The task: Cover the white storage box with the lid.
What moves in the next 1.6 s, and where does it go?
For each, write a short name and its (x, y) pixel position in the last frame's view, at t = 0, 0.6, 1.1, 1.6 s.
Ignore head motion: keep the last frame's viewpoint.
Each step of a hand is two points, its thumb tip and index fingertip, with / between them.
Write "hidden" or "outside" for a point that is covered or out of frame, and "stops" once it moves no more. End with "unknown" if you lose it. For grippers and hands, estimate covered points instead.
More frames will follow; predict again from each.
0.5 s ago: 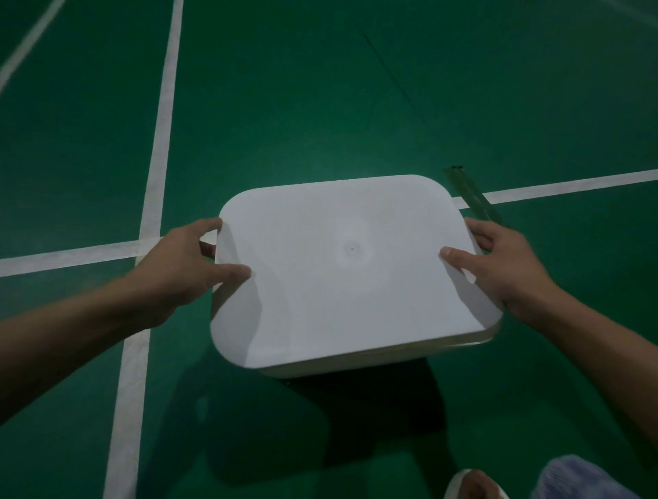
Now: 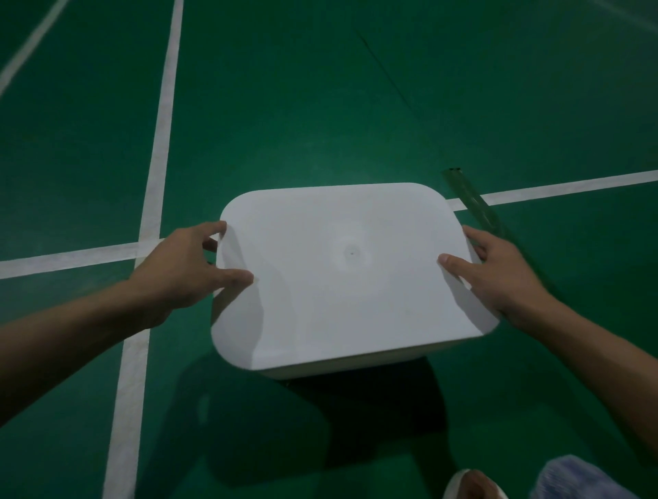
left hand: (253, 277)/(226, 221) (319, 320)/(290, 236) (311, 237)/(278, 184) (316, 237)/(277, 181)
right hand: (439, 257)/(443, 229) (405, 273)/(429, 225) (382, 235)/(409, 186) (357, 227)/(381, 182)

